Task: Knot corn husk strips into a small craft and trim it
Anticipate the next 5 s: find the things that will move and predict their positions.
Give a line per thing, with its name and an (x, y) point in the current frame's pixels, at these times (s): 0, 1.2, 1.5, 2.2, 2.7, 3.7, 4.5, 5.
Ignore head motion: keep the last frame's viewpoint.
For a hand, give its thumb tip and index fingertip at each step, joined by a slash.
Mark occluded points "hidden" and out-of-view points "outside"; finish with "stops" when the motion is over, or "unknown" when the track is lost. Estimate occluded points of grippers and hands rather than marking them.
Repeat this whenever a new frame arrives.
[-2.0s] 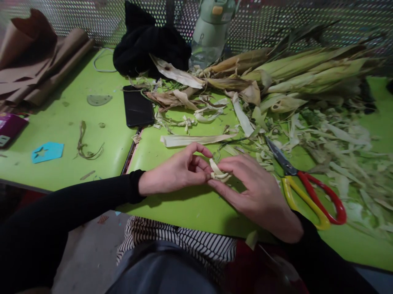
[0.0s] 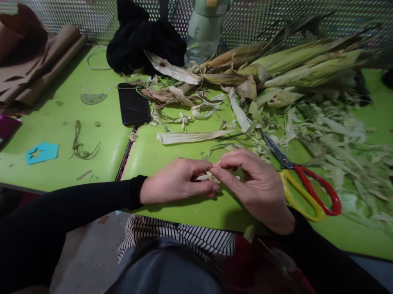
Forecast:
knotted corn husk strips: (209, 176) (212, 158) (213, 158) (212, 156) (208, 151) (209, 162) (215, 163) (204, 150)
left hand: (223, 189)/(218, 187) (216, 167)/(211, 169) (212, 165)/(207, 168) (205, 149)/(220, 140) (202, 148)/(214, 144) (217, 168)/(217, 165) (227, 172)/(227, 174) (213, 156)/(211, 152)
right hand: (212, 166)/(216, 170) (220, 158)/(225, 150) (219, 160)/(222, 163) (217, 166)/(220, 169) (225, 165)/(231, 171) (221, 163)/(220, 172) (218, 164)/(216, 171) (223, 164)/(230, 178)

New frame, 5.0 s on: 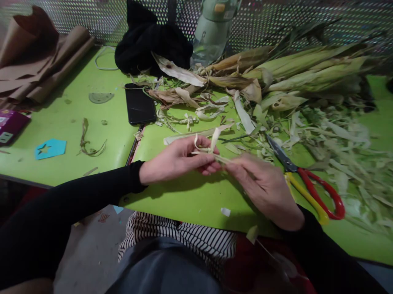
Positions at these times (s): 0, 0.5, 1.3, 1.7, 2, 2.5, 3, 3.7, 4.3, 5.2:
knotted corn husk strips: (211, 151) (213, 142) (217, 166) (213, 155) (208, 161) (212, 167) (215, 177) (219, 178) (215, 174) (216, 161)
left hand: (221, 157)/(218, 153) (208, 148)/(222, 142) (212, 162)/(214, 164) (224, 162)/(221, 161) (221, 175)/(213, 168) (214, 179)/(215, 172) (217, 185)/(215, 192) (222, 184)/(209, 193) (216, 180)/(215, 189) (224, 168)/(211, 176)
right hand: (230, 166)/(236, 179) (206, 148)/(206, 167) (208, 183)/(220, 202) (219, 163)/(218, 168) (217, 171)/(227, 188) (219, 166)/(218, 154) (224, 162)/(226, 166) (223, 165)/(217, 163) (221, 169)/(212, 167) (224, 168)/(220, 172)

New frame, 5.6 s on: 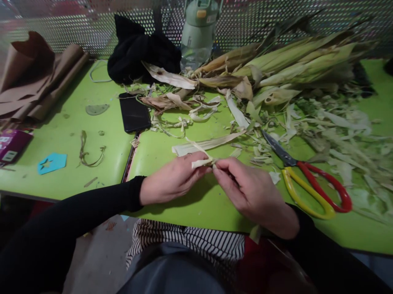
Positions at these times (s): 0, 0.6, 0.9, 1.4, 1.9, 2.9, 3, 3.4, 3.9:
knotted corn husk strips: (211, 162) (215, 174) (216, 164) (209, 170) (205, 183) (210, 162) (211, 164) (211, 170) (217, 174)
left hand: (209, 166)/(203, 174) (203, 178)/(204, 176) (214, 166)/(214, 174) (217, 172)/(209, 186) (223, 201)/(206, 199) (211, 169)/(205, 177) (211, 171)/(205, 178) (212, 173)/(202, 180) (217, 176)/(210, 182)
right hand: (215, 168)/(214, 176) (206, 191)/(207, 196) (223, 174)/(222, 178) (212, 175)/(213, 184) (215, 192)/(222, 205) (213, 172)/(210, 169) (213, 172)/(211, 170) (217, 175)/(219, 185) (219, 186)/(230, 202)

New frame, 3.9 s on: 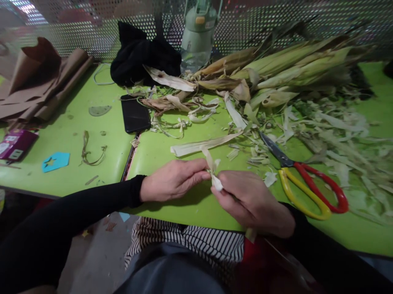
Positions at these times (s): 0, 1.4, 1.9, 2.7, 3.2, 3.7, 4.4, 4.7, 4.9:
knotted corn husk strips: (213, 172) (211, 167) (209, 171) (210, 180) (213, 197) (211, 159) (213, 168) (215, 173) (217, 175)
left hand: (212, 174)/(206, 181) (209, 170)/(206, 182) (211, 177)/(209, 176) (210, 186)/(210, 194) (218, 197)/(209, 210) (205, 165)/(214, 151) (218, 176)/(208, 183) (214, 179)/(198, 188) (214, 183)/(199, 193)
right hand: (214, 184)/(225, 199) (217, 168)/(212, 168) (212, 175)/(209, 175) (216, 179)/(211, 176) (222, 187)/(216, 192) (218, 167)/(218, 169) (215, 166)/(216, 177) (218, 167)/(220, 182) (220, 167)/(226, 185)

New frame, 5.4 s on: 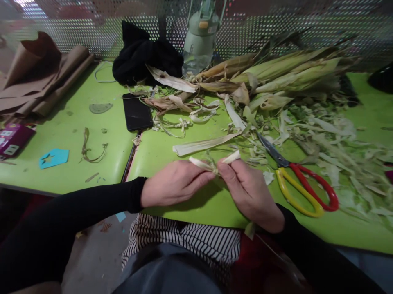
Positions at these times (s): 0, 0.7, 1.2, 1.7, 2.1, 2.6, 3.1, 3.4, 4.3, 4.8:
knotted corn husk strips: (216, 169) (212, 173) (215, 167) (219, 174) (223, 179) (223, 173) (218, 162) (222, 139) (218, 133) (219, 136)
left hand: (214, 174)/(204, 182) (219, 182)/(212, 184) (215, 171)/(209, 180) (219, 174)/(210, 192) (220, 187)/(205, 197) (219, 174)/(206, 189) (218, 158)/(204, 172) (226, 134)/(214, 147) (224, 133)/(214, 147) (227, 137)/(221, 132)
right hand: (218, 163)/(223, 178) (211, 167)/(214, 168) (214, 164)/(215, 165) (216, 164)/(223, 188) (220, 167)/(237, 190) (222, 160)/(235, 182) (214, 149)/(233, 166) (224, 120)/(234, 140) (219, 135)/(220, 139) (224, 134)/(223, 138)

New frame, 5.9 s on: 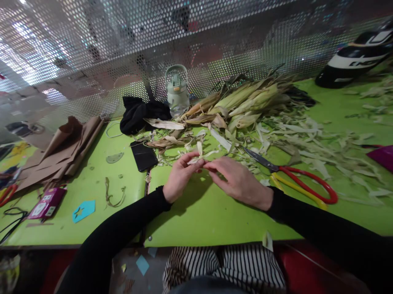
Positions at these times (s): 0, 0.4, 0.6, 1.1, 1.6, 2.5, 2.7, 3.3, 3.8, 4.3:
knotted corn husk strips: (202, 158) (208, 168) (209, 164) (205, 162) (203, 160) (209, 172) (208, 168) (203, 160) (206, 169) (210, 169)
left hand: (207, 160)/(201, 155) (212, 171)/(211, 166) (212, 169)/(209, 164) (211, 168)/(205, 160) (209, 163)/(202, 157) (216, 179)/(211, 178) (216, 176)/(211, 175) (206, 161)/(204, 159) (210, 173)/(212, 174) (215, 174)/(211, 175)
right hand: (209, 172)/(203, 170) (213, 166)/(211, 164) (213, 165)/(214, 164) (210, 166)/(212, 165) (212, 163)/(215, 156) (210, 167)/(214, 165) (209, 167)/(211, 160) (211, 167)/(216, 157) (210, 175)/(213, 178) (212, 165)/(210, 159)

